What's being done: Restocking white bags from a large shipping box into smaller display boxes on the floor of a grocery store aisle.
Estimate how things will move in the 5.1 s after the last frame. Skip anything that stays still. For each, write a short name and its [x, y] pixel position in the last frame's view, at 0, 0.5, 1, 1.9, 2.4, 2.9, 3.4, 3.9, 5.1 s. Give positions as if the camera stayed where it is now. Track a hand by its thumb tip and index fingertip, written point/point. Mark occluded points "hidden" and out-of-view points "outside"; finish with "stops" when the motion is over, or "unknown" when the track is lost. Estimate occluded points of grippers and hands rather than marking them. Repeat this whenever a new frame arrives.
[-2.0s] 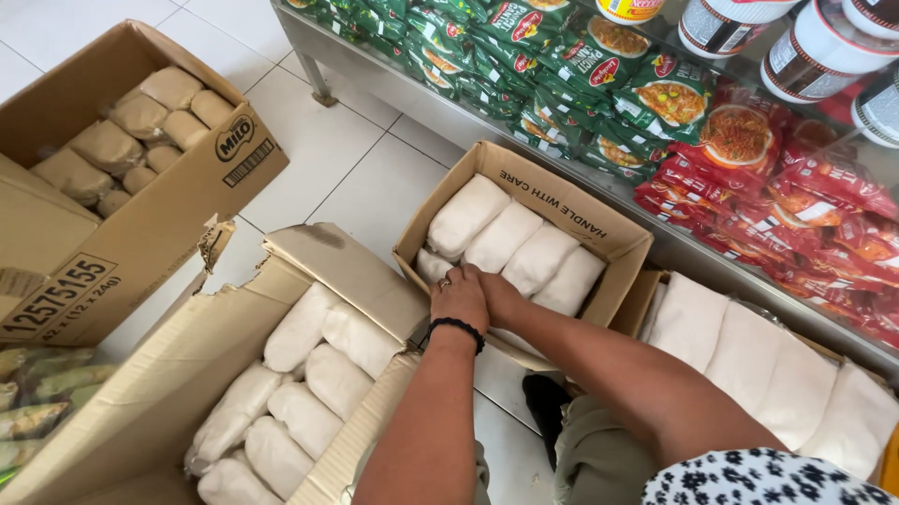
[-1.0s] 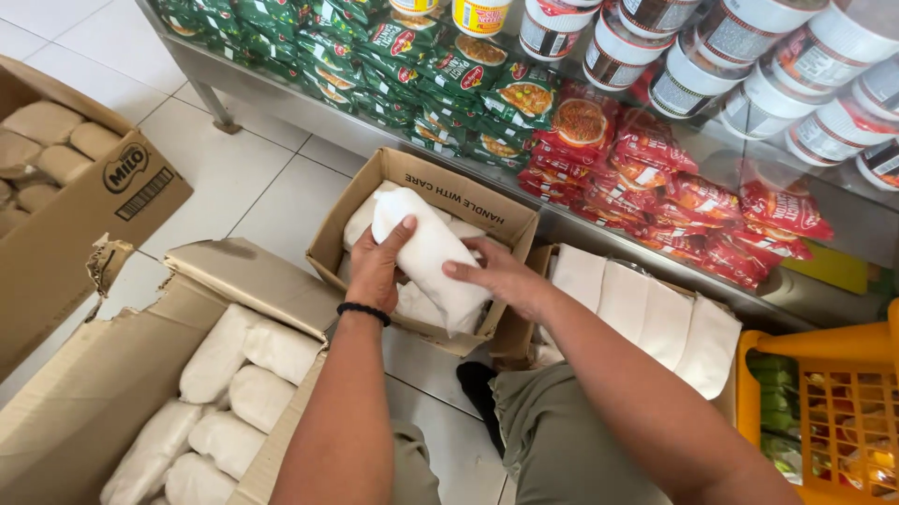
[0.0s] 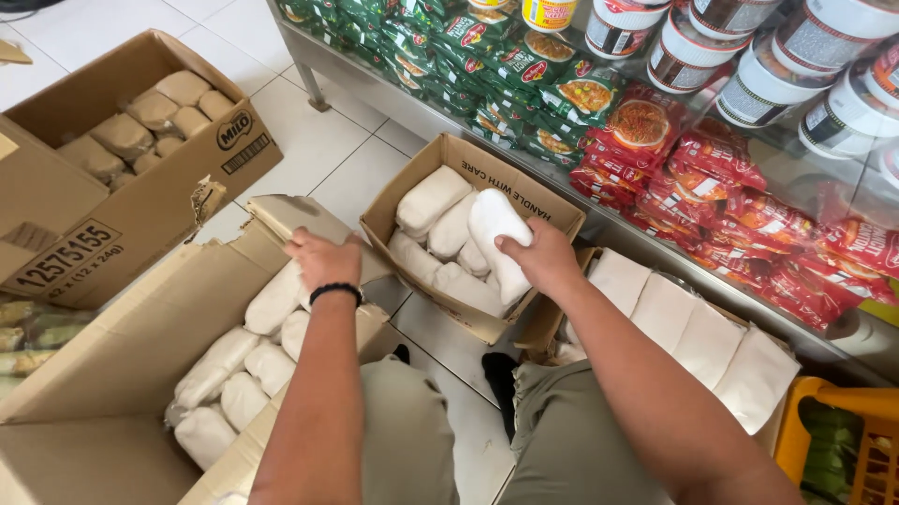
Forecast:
white plastic bag: [500, 241] [521, 229] [502, 227] [268, 310] [271, 375] [297, 365] stops
white plastic bag: [475, 257] [475, 257] [475, 257] [475, 257] [475, 257] [475, 257] [475, 257] [475, 257] [497, 235]
large torn cardboard box: [197, 365] [196, 363] [196, 376] [189, 388] stops
left hand: [361, 237]/[300, 235] [386, 346]/[343, 282] [398, 344]/[358, 287] [264, 307]/[255, 295] [258, 364]/[248, 369] [311, 383]/[289, 389] [386, 247]/[384, 248] [482, 235]/[475, 228] [498, 283]/[476, 249]
right hand: [496, 242]/[517, 230] [520, 232]/[541, 220] [503, 222]/[518, 215] [288, 333]/[292, 291] [297, 364]/[296, 357] [314, 338]/[317, 336] [410, 269]/[410, 265] [510, 241]/[516, 237] [512, 243]/[499, 229]

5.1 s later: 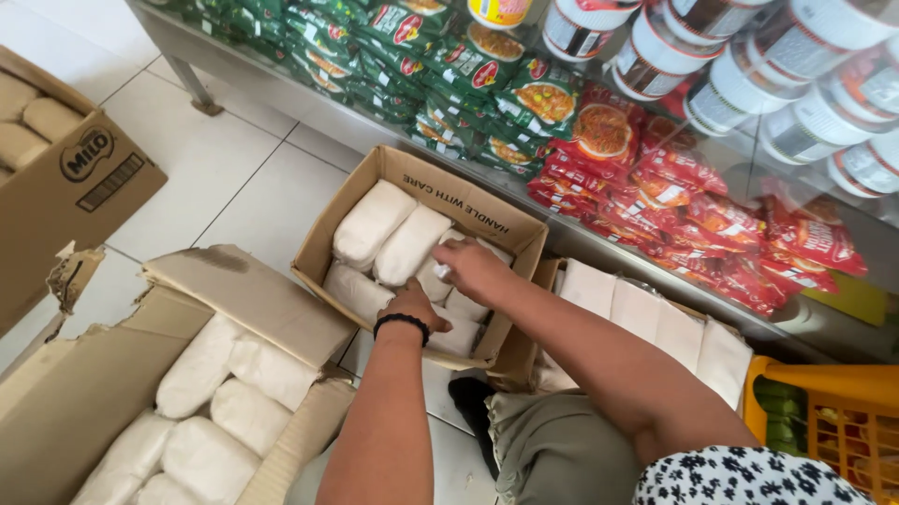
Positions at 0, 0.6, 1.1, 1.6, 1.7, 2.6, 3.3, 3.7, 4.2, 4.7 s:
white plastic bag: [437, 272] [457, 252] [432, 271] [375, 269] [356, 278] [202, 472] outside outside stops
left hand: [444, 323]/[412, 284] [459, 229]/[435, 220] [404, 215]/[404, 214] [307, 239]/[290, 230] [282, 252]/[285, 252] [159, 480]/[152, 480] outside [169, 422]/[175, 430] [388, 311]/[384, 305] [407, 325]/[401, 318]
right hand: [454, 277]/[438, 262] [465, 264]/[479, 215] [430, 290]/[430, 280] [348, 323]/[363, 294] [315, 332]/[332, 304] outside outside [201, 464]/[197, 454] [412, 330]/[406, 326] [435, 336]/[423, 310]

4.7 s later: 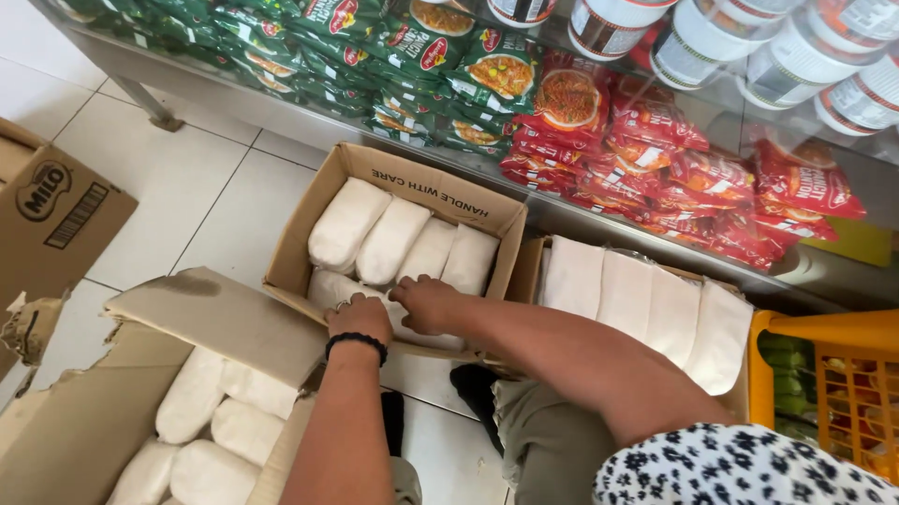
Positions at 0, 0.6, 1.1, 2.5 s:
white plastic bag: [428, 251] [428, 251] [429, 264] [372, 253]
left hand: [378, 318]/[374, 311] [388, 319]/[379, 312] [423, 342]/[400, 293] [323, 233]/[304, 243]
right hand: [409, 325]/[395, 300] [405, 326]/[385, 300] [426, 308]/[421, 291] [333, 293]/[349, 278]

